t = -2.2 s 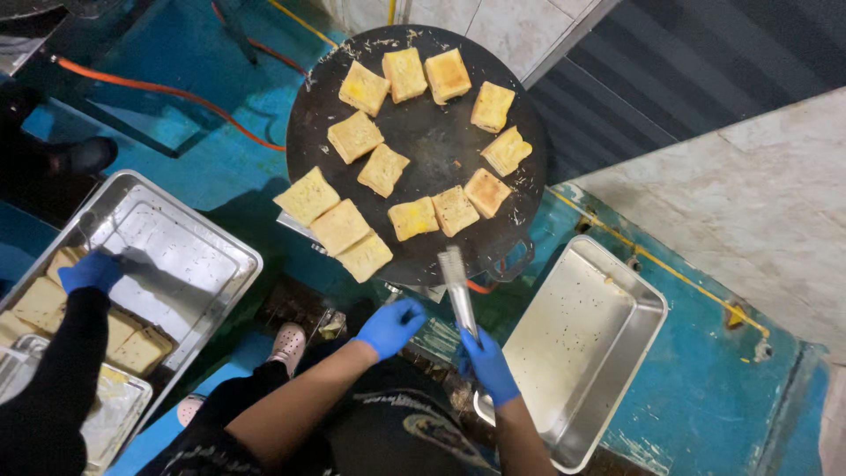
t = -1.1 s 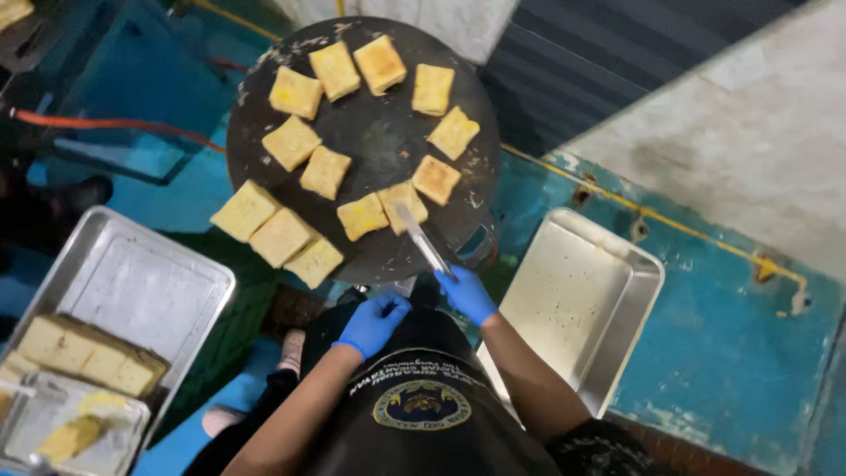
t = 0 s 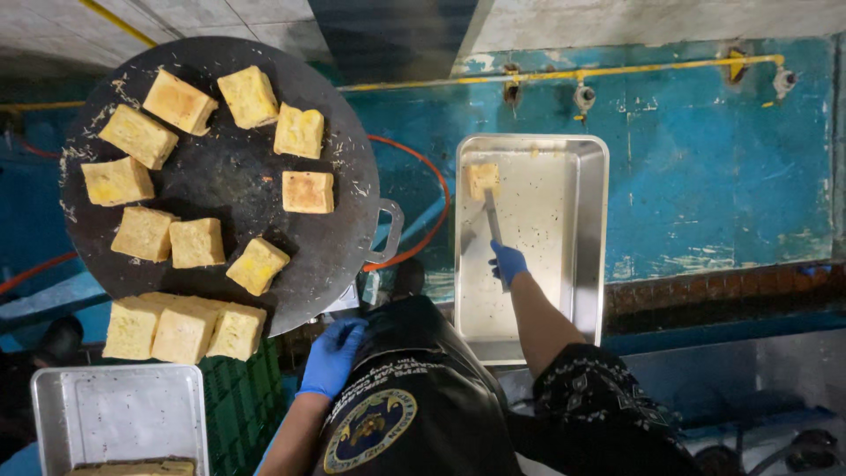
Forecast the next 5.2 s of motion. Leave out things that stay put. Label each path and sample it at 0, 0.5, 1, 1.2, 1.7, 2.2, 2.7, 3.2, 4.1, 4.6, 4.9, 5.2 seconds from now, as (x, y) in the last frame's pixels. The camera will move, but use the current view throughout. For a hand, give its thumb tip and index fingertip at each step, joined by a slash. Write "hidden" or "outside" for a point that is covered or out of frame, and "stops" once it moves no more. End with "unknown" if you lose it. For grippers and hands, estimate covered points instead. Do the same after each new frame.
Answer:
metal tongs: (494, 227) (486, 213) (508, 205) (501, 191) (449, 209) (319, 212) (309, 232) (417, 245) (500, 226) (546, 196) (424, 199) (376, 188)
yellow buttered toast piece: (258, 266) (258, 266) (258, 266) (258, 266) (258, 266) (254, 256) (254, 256) (365, 220) (506, 164) stops
left hand: (360, 333)/(363, 326) (361, 325)/(362, 318) (361, 323)/(363, 315) (356, 326)/(356, 319) (307, 284)/(291, 272) (271, 251)/(229, 257) (287, 259)/(239, 260) (330, 281)/(294, 257) (343, 328)/(329, 300) (350, 313)/(337, 287) (315, 236)/(298, 215) (305, 205)/(274, 173)
right hand: (485, 230)/(486, 240) (480, 208)/(475, 223) (497, 197)/(496, 215) (489, 192)/(493, 209) (465, 236)/(463, 244) (338, 207)/(351, 207) (326, 233)/(348, 225) (444, 268)/(441, 270) (496, 219)/(485, 239) (531, 202)/(527, 216) (452, 225)/(454, 221) (397, 197)/(413, 195)

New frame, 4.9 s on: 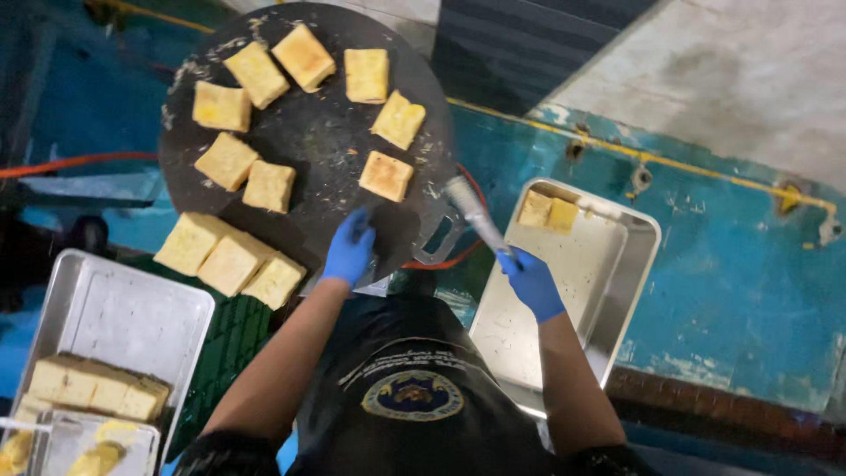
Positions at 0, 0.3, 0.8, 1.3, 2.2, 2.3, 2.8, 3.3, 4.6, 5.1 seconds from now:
metal tongs: (482, 223) (444, 198) (436, 200) (572, 299) (576, 272) (577, 270) (466, 218) (448, 192) (405, 198) (439, 269)
browned toast piece: (386, 176) (386, 172) (393, 170) (582, 260) (590, 232) stops
ragged yellow toast piece: (398, 120) (398, 120) (398, 120) (398, 120) (398, 120) (398, 120) (398, 120) (398, 120) (407, 128) (419, 208)
left hand: (377, 222)/(367, 197) (380, 191)/(363, 153) (377, 190)/(360, 157) (390, 313)/(395, 295) (388, 324)/(392, 303) (391, 321)/(394, 300) (398, 292)/(400, 275) (375, 293)/(373, 270) (325, 282)/(317, 263) (397, 239)/(405, 201)
right hand: (501, 255)/(502, 253) (462, 213)/(474, 216) (452, 221)/(457, 229) (562, 315)/(552, 319) (576, 270)/(557, 282) (576, 268)/(558, 282) (475, 246)/(468, 249) (456, 192)/(452, 214) (400, 217)/(396, 224) (452, 300)/(449, 307)

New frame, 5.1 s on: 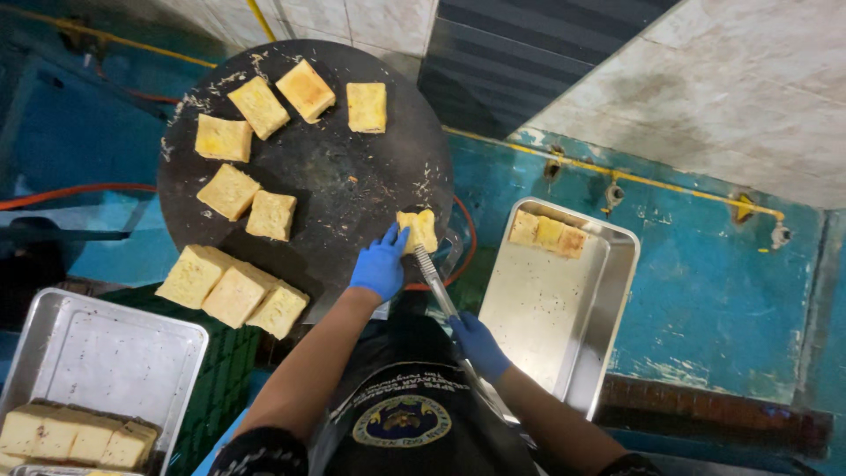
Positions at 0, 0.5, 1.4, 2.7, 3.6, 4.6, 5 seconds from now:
metal tongs: (438, 288) (435, 281) (424, 259) (590, 310) (603, 307) (578, 289) (430, 201)
ragged yellow toast piece: (418, 231) (411, 220) (408, 214) (588, 279) (593, 266) (597, 249) (597, 249)
left hand: (398, 262)/(405, 225) (399, 239)/(402, 205) (411, 236)/(397, 179) (402, 361)/(407, 346) (420, 359)/(426, 345) (417, 351)/(420, 339) (391, 325)/(397, 309)
right hand: (452, 318)/(449, 325) (442, 307)/(439, 313) (439, 286)/(437, 294) (587, 310)/(575, 314) (596, 313)/(582, 323) (578, 295)/(558, 302) (438, 218)/(436, 223)

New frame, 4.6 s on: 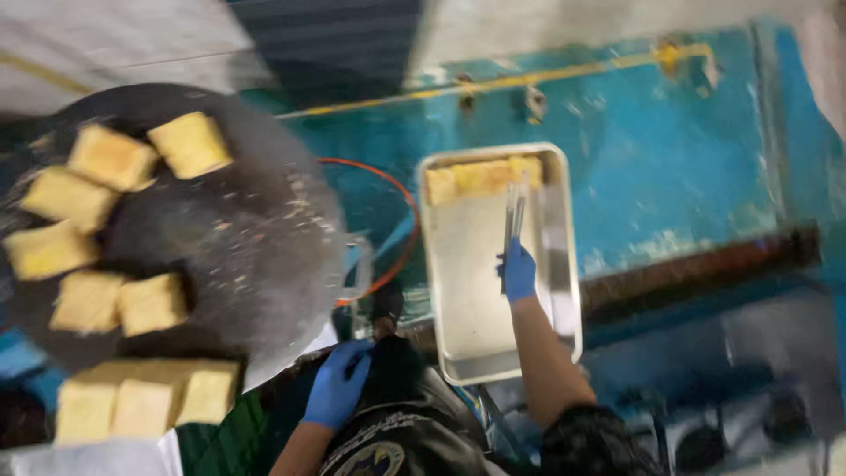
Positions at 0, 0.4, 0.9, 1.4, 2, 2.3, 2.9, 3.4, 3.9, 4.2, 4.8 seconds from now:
metal tongs: (513, 222) (316, 204) (239, 200) (232, 192) (250, 97) (258, 121) (258, 145) (337, 198) (477, 290) (460, 282) (451, 270)
golden toast piece: (190, 144) (190, 144) (190, 144) (190, 144) (170, 109) (183, 123) (193, 116) (289, 156) (469, 252) (444, 227) (438, 222)
left hand: (369, 361)/(369, 346) (324, 352)/(324, 334) (293, 359)/(289, 344) (271, 355)/(268, 339) (200, 138)/(145, 116) (190, 140)/(137, 124) (193, 143)/(179, 127) (329, 315)/(335, 301) (350, 367)/(357, 354) (357, 382)/(361, 366) (360, 368)/(363, 352)
right hand: (515, 229)/(500, 242) (331, 219)/(334, 222) (233, 213)/(244, 220) (245, 208)/(253, 219) (262, 97)/(283, 101) (283, 128)/(298, 123) (274, 154)/(286, 159) (361, 225)/(366, 213) (475, 306)/(484, 306) (456, 289)/(454, 298) (455, 301)/(448, 280)

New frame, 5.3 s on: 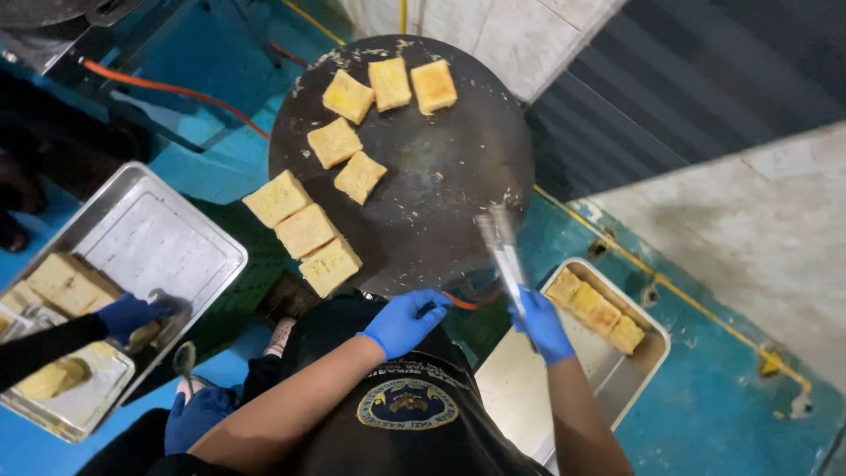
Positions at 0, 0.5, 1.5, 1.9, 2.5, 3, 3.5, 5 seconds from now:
metal tongs: (508, 264) (380, 233) (416, 292) (418, 325) (405, 317) (450, 337) (540, 396) (440, 254)
pale uneven toast piece: (360, 177) (360, 177) (393, 231) (414, 262) (416, 265) (454, 289) (555, 359) (562, 328)
left hand: (443, 313)/(448, 304) (406, 289)/(406, 278) (377, 223)/(383, 208) (389, 268)/(426, 247) (394, 270)/(415, 247) (400, 302)/(414, 267) (414, 357)/(424, 331) (381, 211)/(382, 190)
right hand: (519, 297)/(510, 293) (386, 254)/(384, 254) (426, 324)/(429, 327) (428, 363)/(421, 370) (395, 354)/(397, 352) (441, 376)/(442, 369) (534, 400)/(529, 402) (449, 289)/(444, 292)

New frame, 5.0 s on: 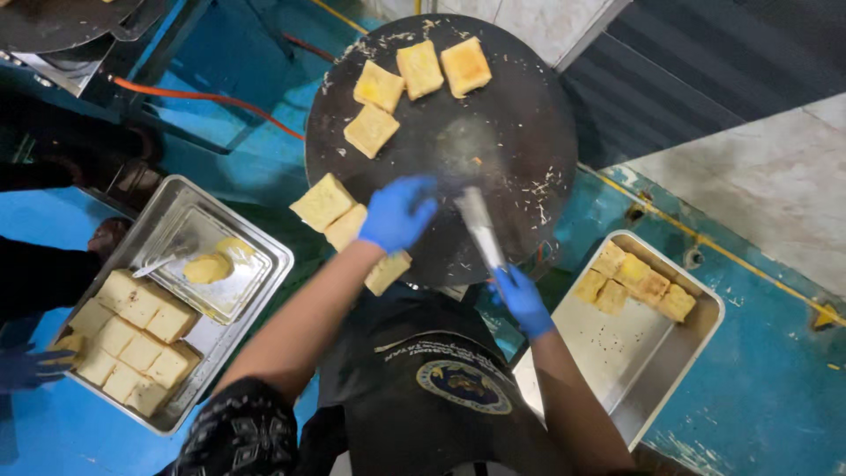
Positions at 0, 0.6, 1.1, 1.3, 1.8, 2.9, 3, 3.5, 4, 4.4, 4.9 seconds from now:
metal tongs: (485, 238) (402, 186) (430, 201) (418, 184) (452, 216) (610, 358) (606, 371) (611, 355) (555, 247) (439, 133) (411, 125)
pale square toast piece: (371, 130) (381, 128) (395, 141) (395, 137) (434, 166) (630, 324) (632, 314) stops
left hand: (432, 205)/(430, 183) (365, 124)/(360, 125) (382, 139)/(376, 142) (380, 135)/(371, 140) (396, 143)/(384, 147) (499, 351)/(498, 336) (501, 349)/(500, 334) (506, 339)/(505, 323) (463, 223)/(462, 213) (370, 84)/(359, 69) (351, 76)/(359, 62)
right hand: (498, 272)/(492, 275) (414, 208)/(413, 218) (443, 229)/(441, 239) (425, 208)/(425, 215) (460, 251)/(457, 249) (606, 363)/(592, 365) (602, 372)/(590, 375) (608, 354)/(589, 363) (548, 275)/(541, 275) (452, 153)/(453, 159) (424, 141)/(424, 141)

